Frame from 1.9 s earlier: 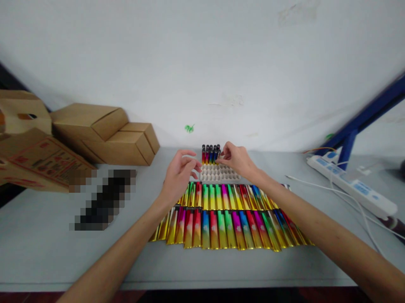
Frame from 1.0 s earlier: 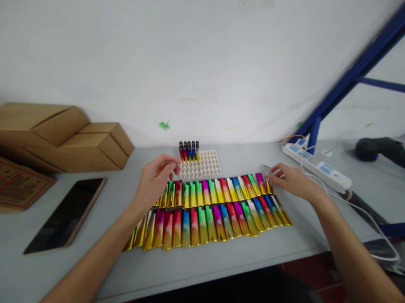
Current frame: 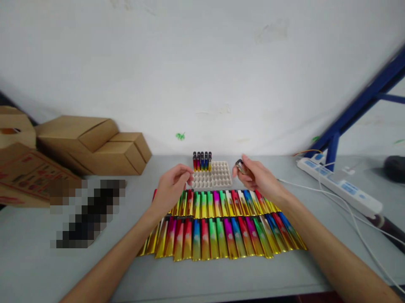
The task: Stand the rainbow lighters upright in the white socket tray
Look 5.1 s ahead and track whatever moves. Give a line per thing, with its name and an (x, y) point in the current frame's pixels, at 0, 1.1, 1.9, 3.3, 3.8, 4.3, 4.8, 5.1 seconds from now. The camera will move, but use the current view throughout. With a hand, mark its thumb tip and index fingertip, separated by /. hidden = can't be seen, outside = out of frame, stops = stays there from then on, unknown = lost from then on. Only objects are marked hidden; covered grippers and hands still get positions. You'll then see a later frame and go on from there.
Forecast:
white and gold lighter: (243, 170) (233, 181) (201, 171) (196, 163) (195, 167) stops
magenta and gold lighter: (273, 197) (273, 197) (273, 197) (273, 197) (273, 197) (273, 197) (278, 193) (266, 186)
left hand: (191, 173)/(193, 174) (185, 171)/(189, 171) (174, 167)/(178, 166) (174, 169)/(180, 167) stops
right hand: (240, 157)/(237, 175) (229, 169)/(238, 191) (198, 167)/(204, 163) (195, 167)/(195, 152) (195, 175)/(201, 159) (274, 188)/(275, 187) (274, 191)/(275, 191) (261, 183)/(259, 185)

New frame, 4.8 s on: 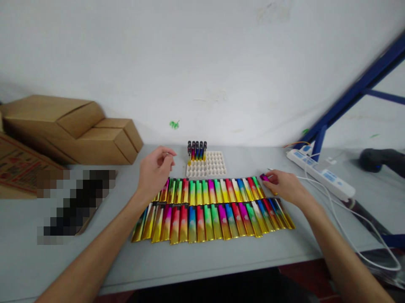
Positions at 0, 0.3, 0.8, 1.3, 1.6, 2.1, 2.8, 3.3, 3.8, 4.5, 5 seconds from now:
magenta and gold lighter: (268, 182) (259, 174) (237, 169) (235, 172) (235, 171) (219, 168) (199, 160) (193, 158) stops
right hand: (265, 180)/(266, 181) (254, 172)/(252, 173) (231, 158)/(240, 175) (231, 164)/(239, 177) (232, 157)/(237, 177) (218, 164)/(214, 167) (199, 157)/(201, 158) (195, 155)/(197, 157) (192, 160)/(194, 158) (246, 170)/(246, 170) (258, 181)/(259, 179)

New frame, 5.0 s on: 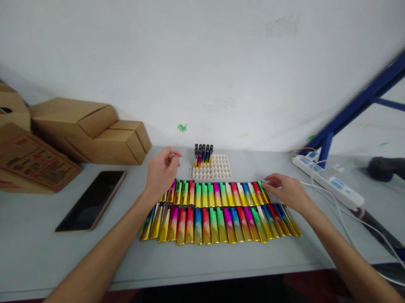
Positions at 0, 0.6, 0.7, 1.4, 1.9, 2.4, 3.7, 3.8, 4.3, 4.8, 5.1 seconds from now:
green and gold lighter: (264, 191) (260, 178) (254, 174) (236, 172) (231, 173) (212, 166) (204, 160) stops
left hand: (176, 160)/(181, 158) (176, 159)/(181, 157) (176, 159)/(181, 158) (176, 160)/(181, 158) (175, 159)/(181, 158) (174, 159)/(180, 158) (177, 159)/(182, 159) (177, 160)/(182, 160) (177, 159)/(182, 160) (179, 160)/(186, 158) (197, 170)/(204, 154)
right hand: (263, 185)/(264, 184) (257, 175)/(255, 175) (252, 172)/(248, 173) (232, 165)/(237, 178) (230, 162)/(222, 174) (211, 165)/(212, 164) (199, 163)/(207, 168) (198, 162)/(207, 168) (197, 164)/(207, 170) (214, 169)/(216, 171) (251, 178)/(252, 182)

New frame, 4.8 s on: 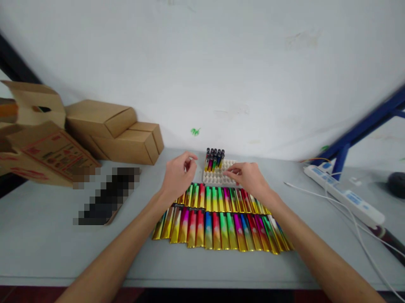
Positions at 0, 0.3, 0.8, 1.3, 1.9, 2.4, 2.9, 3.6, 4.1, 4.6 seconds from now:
red and gold lighter: (268, 197) (268, 197) (268, 197) (268, 197) (270, 199) (277, 184) (268, 170) (266, 173) (264, 177) (256, 186)
left hand: (193, 163)/(199, 160) (209, 173)/(216, 158) (210, 169)/(217, 159) (213, 168)/(220, 159) (205, 164)/(211, 157) (201, 164)/(208, 160) (200, 163)/(205, 160) (200, 164)/(204, 163) stops
right hand: (225, 173)/(227, 175) (263, 185)/(263, 189) (292, 196)/(289, 202) (270, 195)/(270, 194) (267, 195)/(268, 193) (273, 182)/(271, 182) (266, 170)/(261, 172) (265, 163)/(255, 171) (260, 165)/(261, 185) (251, 179)/(260, 195)

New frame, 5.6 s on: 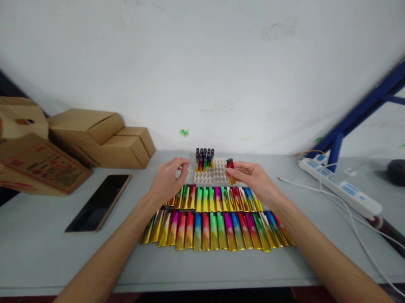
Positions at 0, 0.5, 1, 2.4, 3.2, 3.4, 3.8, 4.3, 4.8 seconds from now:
red and gold lighter: (231, 171) (212, 163) (209, 164) stops
white and gold lighter: (257, 199) (257, 199) (257, 199) (257, 199) (257, 199) (257, 199) (254, 184) (239, 165) (233, 176)
right hand: (228, 169)/(225, 168) (209, 162)/(214, 165) (206, 167)/(208, 165) (208, 168)/(209, 172) (253, 191)/(255, 189) (254, 192)/(256, 188) (251, 180)/(250, 180) (238, 153)/(234, 172) (229, 168)/(237, 185)

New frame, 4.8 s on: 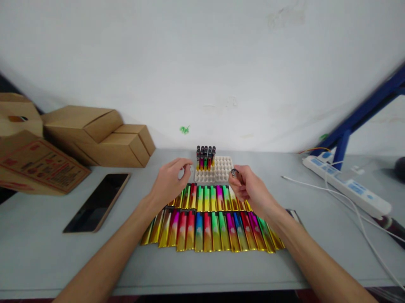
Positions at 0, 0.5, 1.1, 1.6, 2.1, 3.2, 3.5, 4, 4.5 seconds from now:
white and gold lighter: (236, 175) (232, 176) (230, 173) (213, 163) stops
blue and gold lighter: (253, 199) (253, 199) (253, 199) (253, 199) (253, 199) (253, 199) (253, 199) (253, 199) (253, 185)
right hand: (232, 167)/(240, 184) (230, 169)/(236, 186) (226, 167)/(223, 173) (211, 159)/(217, 161) (213, 161)/(215, 159) (210, 166)/(214, 167) (216, 169)/(220, 166) (255, 190)/(255, 186) (256, 190)/(253, 185)

